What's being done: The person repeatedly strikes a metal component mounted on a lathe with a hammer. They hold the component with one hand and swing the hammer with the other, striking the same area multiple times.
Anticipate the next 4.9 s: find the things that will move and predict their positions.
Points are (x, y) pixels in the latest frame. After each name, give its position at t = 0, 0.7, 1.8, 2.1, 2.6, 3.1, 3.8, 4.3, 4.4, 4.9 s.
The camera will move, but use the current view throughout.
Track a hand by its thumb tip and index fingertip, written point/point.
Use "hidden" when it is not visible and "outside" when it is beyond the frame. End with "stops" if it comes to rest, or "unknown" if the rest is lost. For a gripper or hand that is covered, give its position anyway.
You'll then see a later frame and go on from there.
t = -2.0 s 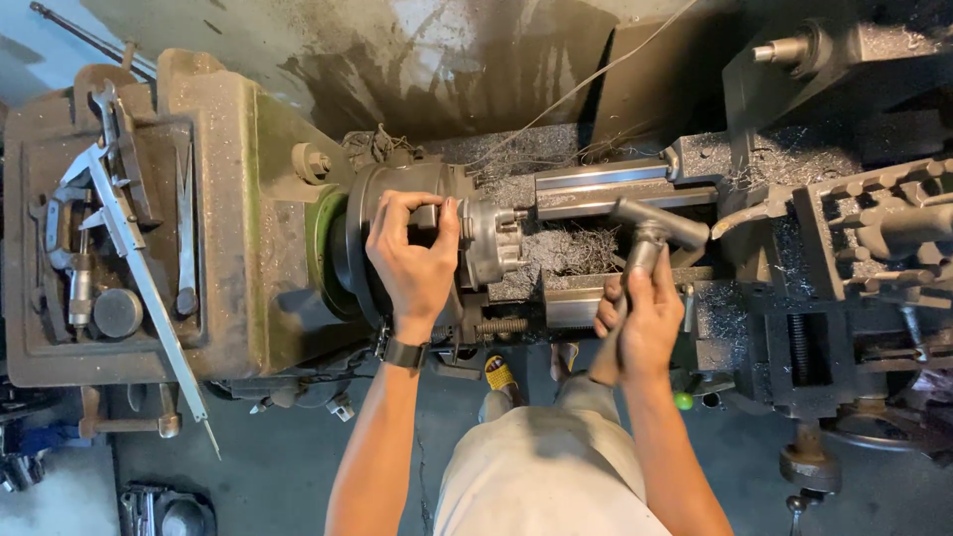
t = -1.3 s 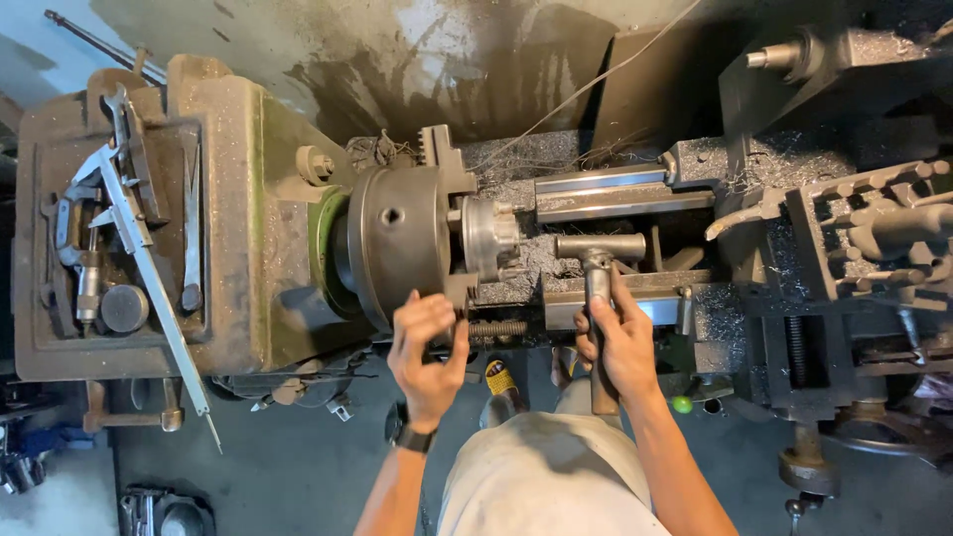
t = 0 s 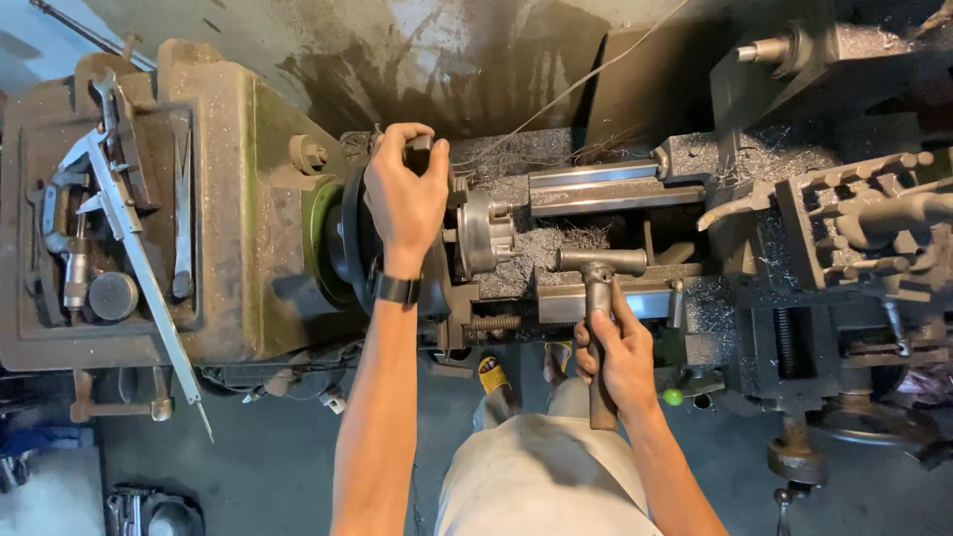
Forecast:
steel hammer: (600, 307) (580, 275) (607, 317) (583, 279) (607, 277) (600, 298) (633, 275) (600, 295) (596, 295) (562, 285)
left hand: (443, 145)/(425, 139) (471, 334)/(452, 326) (446, 145)/(426, 142) (461, 267)/(434, 256) (471, 293)/(444, 284) (465, 356)/(456, 335) (449, 219)/(435, 216) (450, 251)/(437, 246) (455, 281)/(444, 278) (448, 277)/(415, 251)
right hand: (598, 315)/(612, 274) (579, 286)/(596, 243) (601, 325)/(614, 284) (578, 289)/(594, 246) (578, 287)/(597, 247) (594, 302)/(608, 264) (622, 275)/(634, 247) (595, 303)/(610, 262) (592, 305)/(607, 263) (561, 293)/(579, 251)

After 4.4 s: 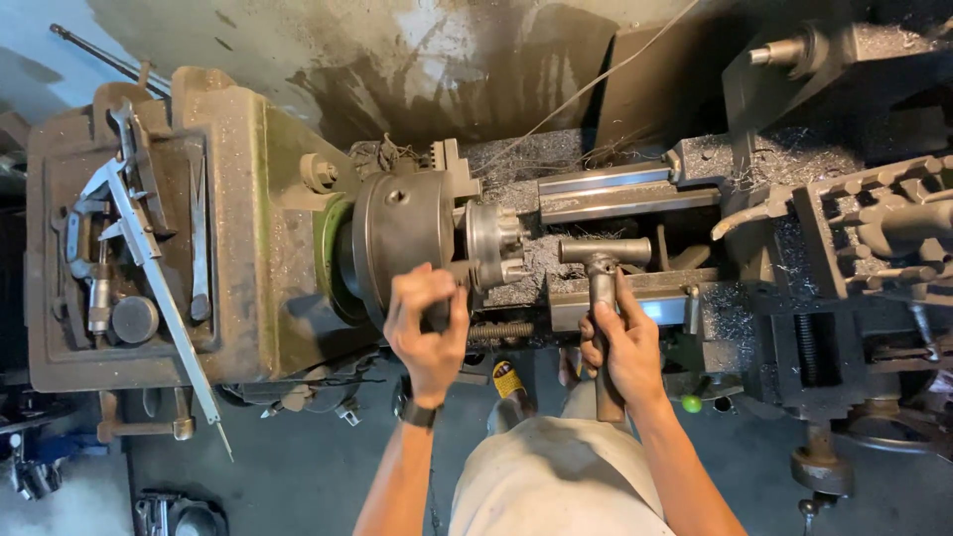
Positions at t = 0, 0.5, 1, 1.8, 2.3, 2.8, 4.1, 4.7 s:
steel hammer: (603, 298) (568, 288) (591, 290) (586, 283) (574, 288) (611, 306) (588, 279) (595, 295)
left hand: (458, 289)/(446, 287) (451, 285)/(417, 261) (461, 193)/(403, 149) (473, 326)/(448, 324) (482, 343)/(456, 334) (454, 136)/(419, 125) (461, 281)/(432, 272) (465, 363)/(455, 351)
right hand: (599, 308)/(614, 265) (567, 298)/(585, 253) (585, 301)/(605, 257) (579, 294)/(594, 250) (588, 293)/(602, 262) (609, 318)/(625, 273) (582, 297)/(601, 252) (590, 303)/(607, 262)

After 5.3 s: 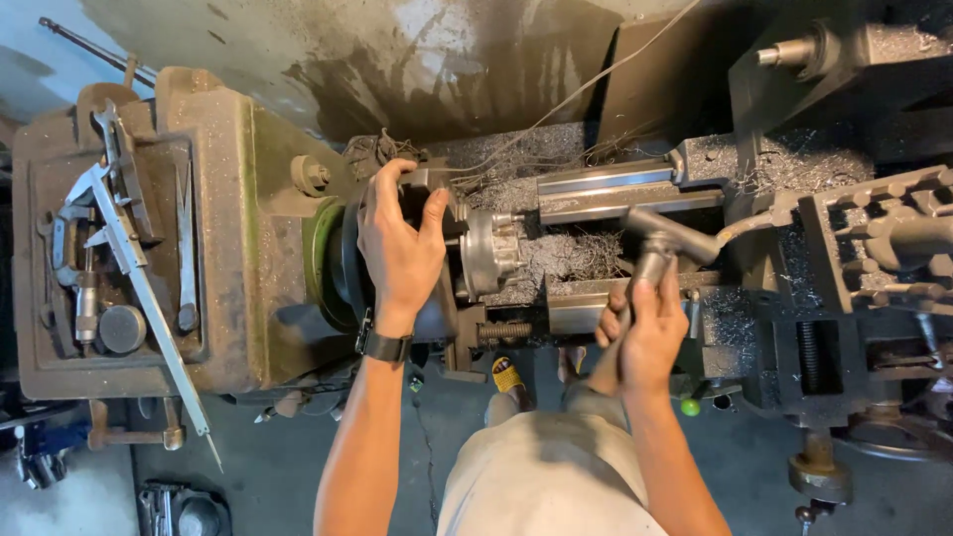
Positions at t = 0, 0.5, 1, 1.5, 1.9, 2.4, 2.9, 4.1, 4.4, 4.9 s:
steel hammer: (645, 280) (623, 301) (591, 292) (602, 285) (619, 310) (612, 311) (582, 287) (623, 329) (600, 297) (633, 285)
left hand: (444, 189)/(413, 166) (437, 220)/(414, 196) (466, 355)/(447, 353) (473, 364)/(457, 364) (453, 172)/(406, 143) (453, 249)/(425, 237) (474, 350)/(448, 342) (447, 171)/(427, 152) (464, 296)/(438, 284) (471, 328)/(448, 320)
right hand: (630, 282)/(642, 257) (617, 309)/(637, 265) (586, 302)/(602, 257) (585, 303)/(603, 262) (612, 320)/(632, 274) (607, 319)/(622, 275) (581, 299)/(597, 252) (617, 336)/(633, 291) (594, 307)/(612, 262) (624, 289)/(640, 252)

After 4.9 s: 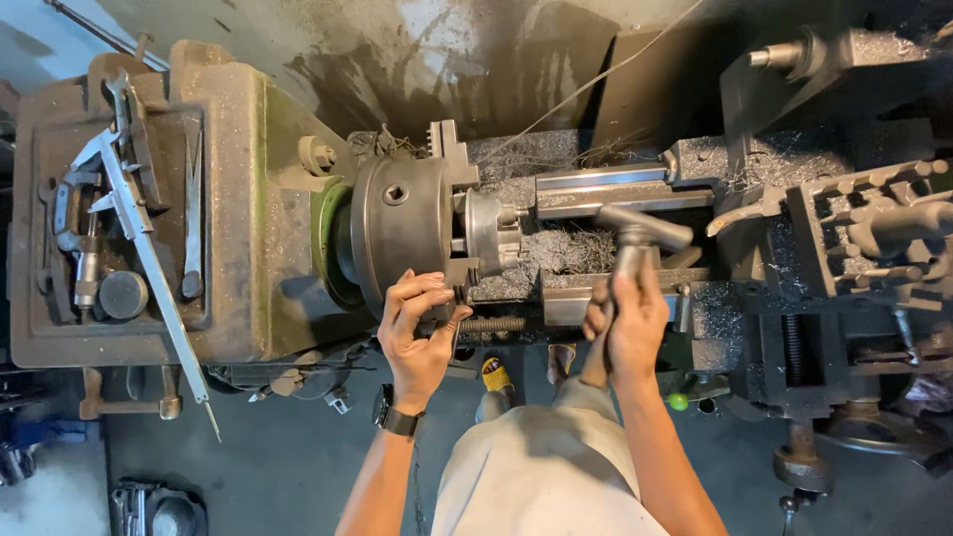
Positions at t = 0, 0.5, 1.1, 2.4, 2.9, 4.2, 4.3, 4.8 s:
steel hammer: (625, 272) (611, 291) (574, 277) (585, 279) (576, 280) (595, 273) (631, 272) (602, 303)
left hand: (469, 306)/(447, 295) (470, 346)/(455, 325) (463, 217)/(435, 201) (461, 330)/(453, 329) (446, 259)/(429, 247) (476, 323)/(457, 319) (475, 324)/(457, 320) (476, 178)/(419, 130)
right hand: (617, 275)/(633, 242) (605, 300)/(625, 261) (567, 288)/(588, 246) (579, 288)/(599, 249) (588, 284)/(600, 253) (591, 281)/(606, 238) (622, 273)/(642, 236) (598, 309)/(612, 267)

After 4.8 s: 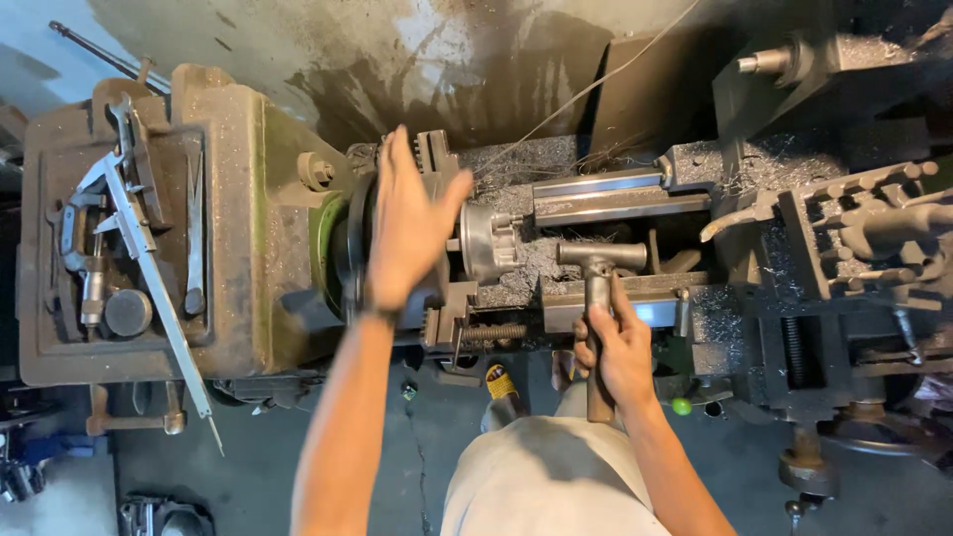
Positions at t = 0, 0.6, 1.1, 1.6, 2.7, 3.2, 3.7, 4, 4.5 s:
steel hammer: (599, 302) (601, 293) (612, 272) (597, 294) (558, 277) (593, 289) (560, 282) (628, 273) (595, 296)
left hand: (469, 181)/(411, 134) (445, 172)/(427, 155) (449, 267)/(432, 259) (448, 279)/(432, 272) (439, 170)/(424, 172) (445, 278)/(435, 272) (444, 219)/(393, 174) (458, 196)/(402, 146) (437, 162)/(413, 157)
right hand: (595, 309)/(609, 267) (595, 301)/(611, 259) (607, 277)/(626, 236) (589, 302)/(606, 261) (573, 281)/(597, 241) (588, 299)/(602, 257) (559, 291)/(576, 247) (602, 280)/(635, 244) (590, 304)/(612, 261)

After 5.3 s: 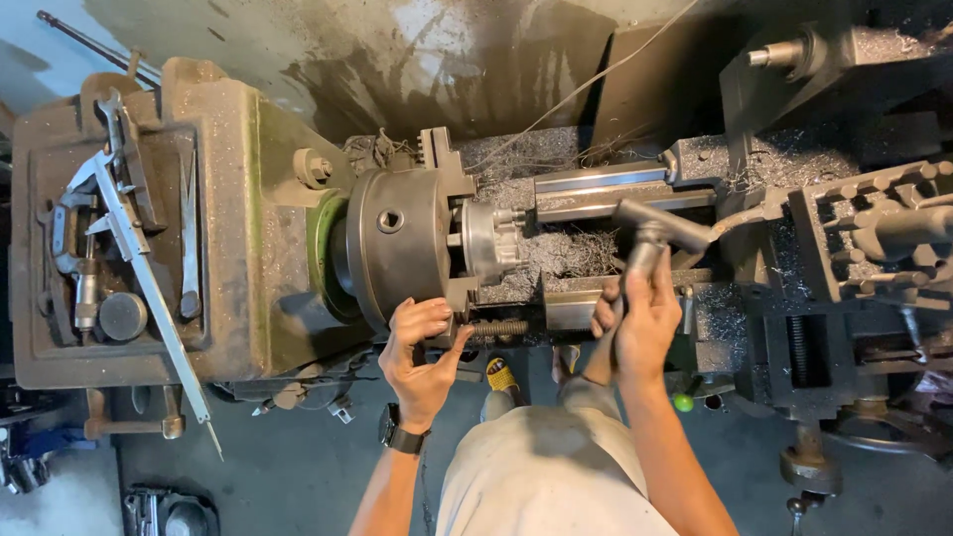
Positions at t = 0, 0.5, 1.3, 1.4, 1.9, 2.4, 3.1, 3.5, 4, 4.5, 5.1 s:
steel hammer: (639, 270) (618, 300) (617, 343) (618, 343) (625, 294) (598, 277) (639, 298) (612, 289) (661, 272) (628, 291) (593, 281)
round dark lathe chuck: (402, 247) (416, 241) (406, 224) (403, 222) (448, 235) (435, 249) (429, 245) (435, 248) (429, 245) (431, 242) (431, 251)
silver metal hub with posts: (488, 240) (502, 232) (470, 234) (471, 228) (529, 226) (520, 244) stops
left hand: (471, 328)/(439, 326) (478, 177)/(433, 130) (450, 115)/(431, 112) (448, 110)/(430, 105) (475, 188)/(458, 175) (481, 281)/(463, 275) (479, 314)/(465, 304) (488, 328)/(470, 317) (473, 197)/(454, 197) (472, 239)/(458, 238) (493, 347)/(487, 343)
right hand: (624, 274)/(644, 241) (614, 311)/(634, 268) (615, 353)/(622, 313) (616, 353)/(623, 313) (619, 306)/(635, 261) (597, 288)/(614, 244) (634, 305)/(653, 264) (607, 299)/(625, 257) (635, 276)/(636, 264) (623, 301)/(642, 258) (592, 291)/(609, 247)

